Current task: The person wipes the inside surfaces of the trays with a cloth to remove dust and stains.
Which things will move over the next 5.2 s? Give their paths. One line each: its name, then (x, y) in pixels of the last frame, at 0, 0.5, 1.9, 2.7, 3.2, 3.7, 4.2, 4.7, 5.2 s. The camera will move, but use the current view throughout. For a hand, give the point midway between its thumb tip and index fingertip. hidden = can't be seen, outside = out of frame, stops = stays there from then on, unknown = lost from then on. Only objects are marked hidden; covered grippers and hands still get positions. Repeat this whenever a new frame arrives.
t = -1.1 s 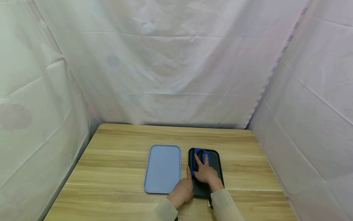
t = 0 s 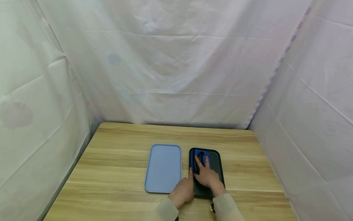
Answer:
blue cloth with black trim: (201, 163) (200, 165) (202, 171) (204, 173) (207, 173) (209, 174) (210, 174) (210, 173) (211, 170)
right hand: (195, 167) (195, 169) (195, 176) (199, 177) (202, 179) (204, 180) (206, 179) (206, 177) (207, 173)

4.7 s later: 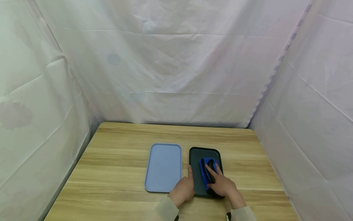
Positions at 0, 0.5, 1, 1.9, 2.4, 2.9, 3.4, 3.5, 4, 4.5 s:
blue cloth with black trim: (211, 172) (211, 169) (210, 166) (209, 163) (209, 162) (209, 161) (215, 159) (219, 159) (228, 157) (230, 157)
right hand: (207, 176) (207, 172) (207, 169) (206, 166) (204, 164) (207, 164) (217, 163) (220, 162) (230, 159) (232, 158)

